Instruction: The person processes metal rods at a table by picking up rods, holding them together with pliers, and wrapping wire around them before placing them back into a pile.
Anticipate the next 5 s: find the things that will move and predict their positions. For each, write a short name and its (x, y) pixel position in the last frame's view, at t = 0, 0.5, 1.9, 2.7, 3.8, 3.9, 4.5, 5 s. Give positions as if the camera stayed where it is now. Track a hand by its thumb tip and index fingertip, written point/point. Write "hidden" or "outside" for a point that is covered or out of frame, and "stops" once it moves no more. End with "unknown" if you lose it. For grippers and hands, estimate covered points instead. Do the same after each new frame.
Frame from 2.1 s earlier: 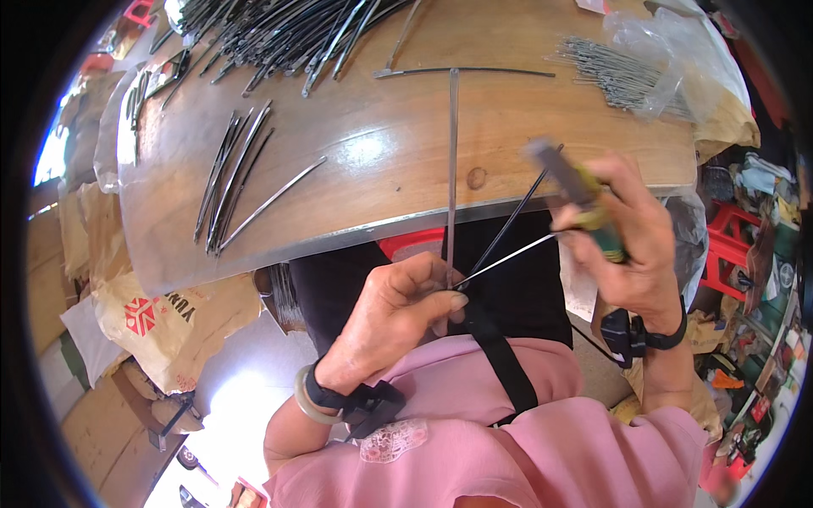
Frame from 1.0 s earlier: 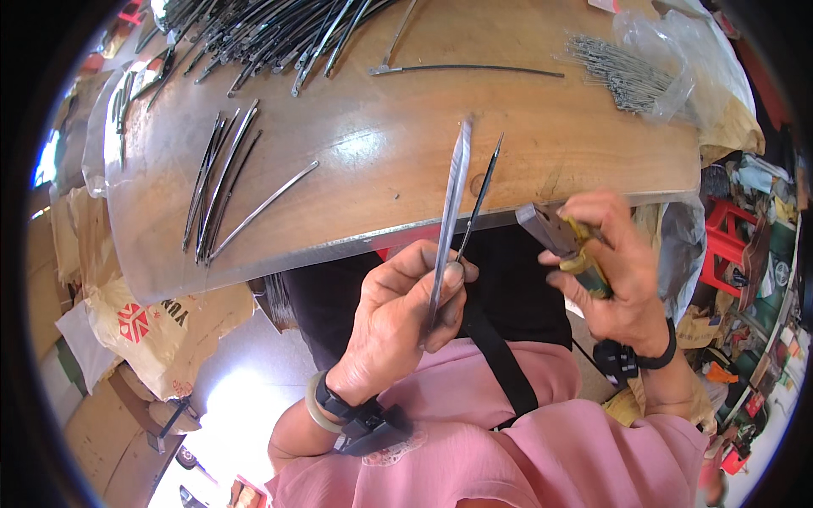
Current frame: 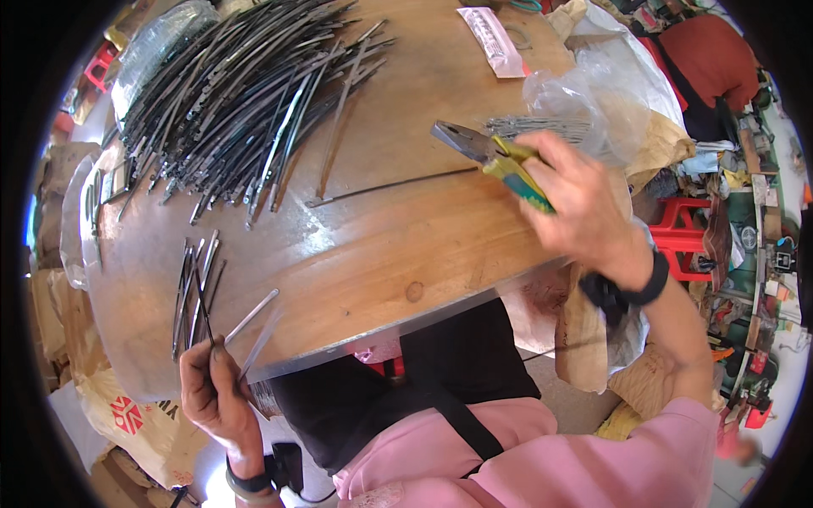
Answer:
yellow-green handled pliers: (498, 161) (480, 134) (472, 127) (593, 262) (431, 321) (427, 321) (411, 372) (460, 352)
hinged metal rod pair: (235, 337) hidden (263, 328) stops
hinged metal rod pair: (375, 188) (369, 186) (390, 277) (351, 316) (391, 347) (389, 347) (393, 340) (421, 363)
left hand: (217, 354)/(221, 348) (324, 233)/(327, 205) (336, 354)/(339, 335) (407, 382)/(411, 356) (417, 398)/(417, 401) (417, 398)/(416, 401) (423, 390)/(429, 389) (383, 380)/(395, 376)
right hand: (526, 195)/(523, 175) (531, 160)/(531, 142) (551, 150)/(540, 127) (613, 297)/(602, 287) (481, 337)/(470, 318) (480, 338)/(469, 319) (469, 365)/(458, 353) (470, 401)/(466, 359)

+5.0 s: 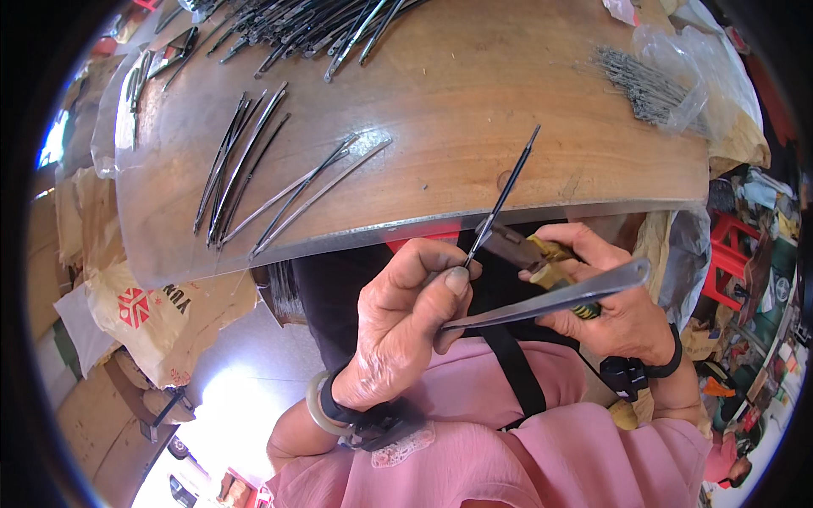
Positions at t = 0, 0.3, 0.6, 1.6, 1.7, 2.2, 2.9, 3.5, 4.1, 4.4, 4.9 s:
yellow-green handled pliers: (540, 264) (505, 266) (460, 241) outside (693, 24) (658, 131) (693, 161) (718, 160) (524, 203) (537, 202) (493, 241)
hinged metal rod pair: (495, 267) (478, 256) (384, 219) (291, 154) stops
hinged metal rod pair: hidden hidden hidden hidden hidden (367, 26) (347, 163) (447, 188) (463, 228) (430, 242) (463, 216)
thin silver wire: hidden hidden hidden (607, 44) (628, 65) (615, 111) (596, 235) (577, 226) (511, 264) (488, 293) (468, 315)
left hand: (456, 271)/(468, 271) (442, 256)/(453, 248) (367, 243)/(370, 247) (596, 104)/(591, 42) (576, 109)/(592, 72) (322, 63)/(318, 50) (402, 268)/(408, 226) (470, 283)/(471, 269) (482, 306)/(477, 307) (456, 286)/(487, 264) (492, 258)/(501, 265)
right hand: (538, 324)/(543, 275) (529, 313)/(535, 279) (507, 294)/(511, 243) (632, 35)/(628, 15) (643, 69)/(640, 48) (667, 165)/(654, 150) (691, 202)/(680, 185) (676, 211)/(676, 193) (568, 242)/(570, 210) (578, 251)/(581, 218) (558, 251)/(555, 221)

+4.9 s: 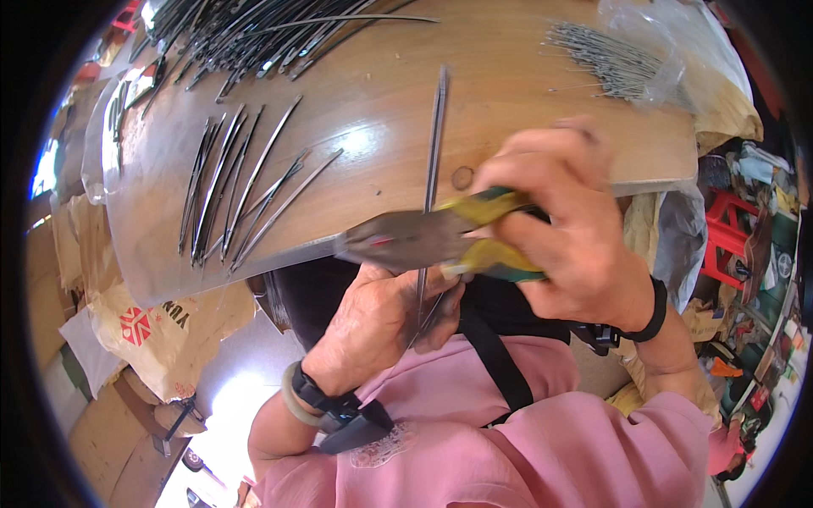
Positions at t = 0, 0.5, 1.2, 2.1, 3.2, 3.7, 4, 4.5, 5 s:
yellow-green handled pliers: (451, 241) (525, 253) (544, 62) (657, 97) (680, 147) (597, 167) (597, 171) (505, 204) (485, 248)
hinged metal rod pair: (428, 216) (480, 254) (258, 212) (282, 208) stops
hinged metal rod pair: hidden hidden hidden (371, 15) (387, 169) (479, 191) (478, 200) (477, 221) (485, 226)
thin silver wire: hidden hidden hidden (549, 139) (522, 215) (517, 244) (520, 256) (493, 262) hidden
left hand: (451, 259)/(464, 265) (434, 264)/(443, 250) (237, 231)/(242, 219) (316, 69)/(311, 58) (423, 271)/(424, 257) (462, 283)/(467, 274) (461, 289)/(464, 280) (459, 303)/(461, 294) (487, 277)/(495, 281)
right hand: (523, 246)/(513, 216) (530, 311)/(532, 268) (578, 117)/(573, 92) (635, 130)/(625, 121) (657, 193)/(644, 177) (557, 227)/(557, 212) (563, 245)/(567, 228) (542, 241)/(540, 211) (544, 268)/(535, 244)

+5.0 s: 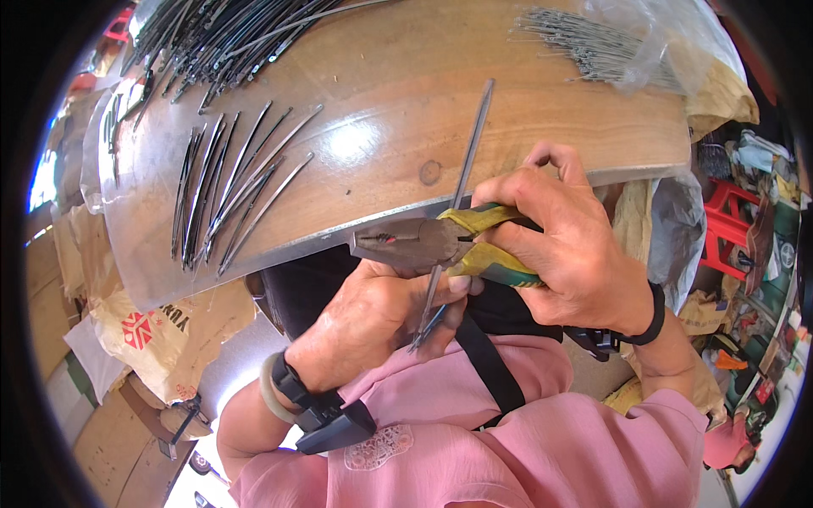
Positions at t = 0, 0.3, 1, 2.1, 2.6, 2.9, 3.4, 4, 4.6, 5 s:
yellow-green handled pliers: (455, 245) (538, 218) (462, 252) (419, 138) (420, 150) (430, 146) (430, 143) (424, 165) (574, 32) (516, 37)
hinged metal rod pair: (455, 222) (412, 203) (416, 237) hidden hidden hidden hidden hidden hidden hidden
hinged metal rod pair: hidden hidden hidden hidden hidden hidden hidden hidden (238, 38) (322, 130)
small bunch of metal rods: (225, 188) (225, 188) (225, 188) (217, 185) (178, 194) (185, 210) (200, 208) (167, 182) (155, 216) (155, 216)
left hand: (458, 276)/(469, 279) (408, 255)/(425, 264) (381, 254)/(391, 251) (239, 221)/(204, 179) (185, 225)/(165, 196) (181, 250)/(162, 234) (158, 227)/(157, 223) (174, 210)/(150, 187) (208, 85)/(209, 76) (258, 215)/(264, 220)
right hand: (520, 263)/(507, 239) (522, 270)/(531, 228) (484, 305)/(477, 263) (416, 204)/(424, 161) (432, 206)/(424, 169) (431, 207)/(440, 175) (439, 200)/(439, 167) (434, 217)/(429, 176) (595, 70)/(588, 47) (567, 66)/(568, 53)

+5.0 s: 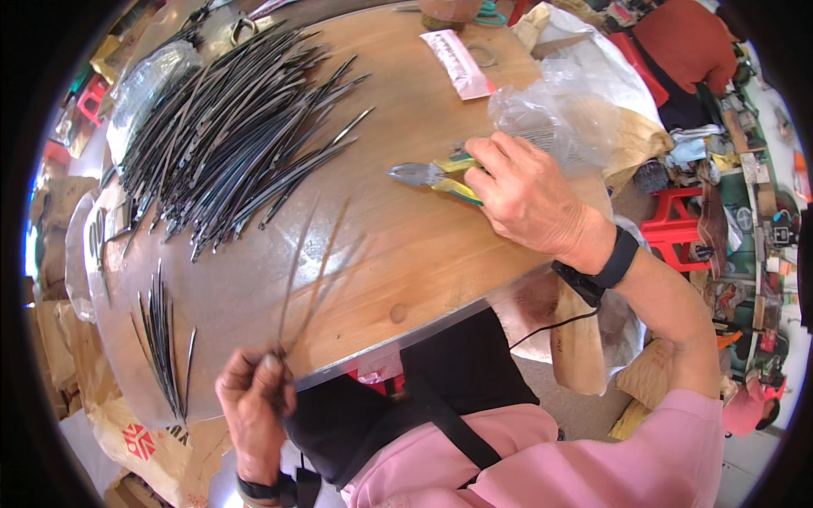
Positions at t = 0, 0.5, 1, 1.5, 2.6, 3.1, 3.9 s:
yellow-green handled pliers: (445, 178) (601, 197) (537, 240) (423, 318) (473, 345) (426, 379) (436, 183)
hinged metal rod pair: (305, 282) (270, 344) (310, 327) (340, 362) (384, 349) (391, 372) (204, 345)
thin silver wire: hidden (490, 242) (427, 297) (406, 374) hidden hidden hidden
left hand: (267, 356)/(272, 358) (279, 427)/(284, 351) (361, 362)/(362, 348) (386, 408)/(385, 401) (381, 380)/(394, 376) (373, 384)/(364, 388) (227, 365)/(216, 349)
right hand: (488, 192)/(487, 182) (570, 229)/(569, 219) (547, 270)/(526, 254) (456, 338)/(451, 317) (473, 376)/(473, 352) (451, 404)/(447, 379) (483, 189)/(477, 175)

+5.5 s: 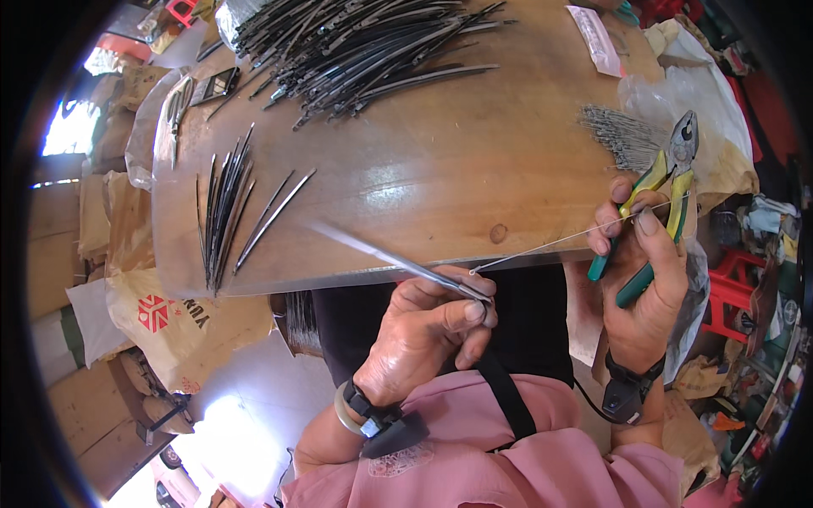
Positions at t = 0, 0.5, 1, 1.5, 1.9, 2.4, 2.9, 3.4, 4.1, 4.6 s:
yellow-green handled pliers: (658, 197) (633, 199) (575, 223) (623, 232) (642, 219) (618, 200) (488, 256) (477, 297) (507, 301) (521, 243)
hinged metal rod pair: (406, 264) (397, 211) (424, 208) (416, 217) (424, 238) (441, 256) (424, 276) (463, 266) (484, 292) (378, 234)
thin silver wire: (565, 237) (558, 221) (502, 260) (516, 275) (525, 286) (508, 275) (477, 300) hidden hidden hidden
left hand: (473, 311)/(481, 287) (432, 247)/(451, 245) (468, 276)/(480, 258) (436, 306)/(457, 261) (448, 306)/(455, 287) (448, 318)/(453, 309) (452, 337)/(452, 335) (489, 321)/(492, 323) (456, 291)/(464, 286) (406, 258)/(419, 256)
right hand: (650, 220)/(640, 194) (615, 210)/(606, 195) (547, 258)/(535, 241) (619, 247)/(614, 241) (615, 267)/(610, 252) (579, 253)/(584, 238) (532, 286)/(530, 259) (535, 306)/(524, 288) (526, 342)/(532, 314) (520, 306)/(520, 254)

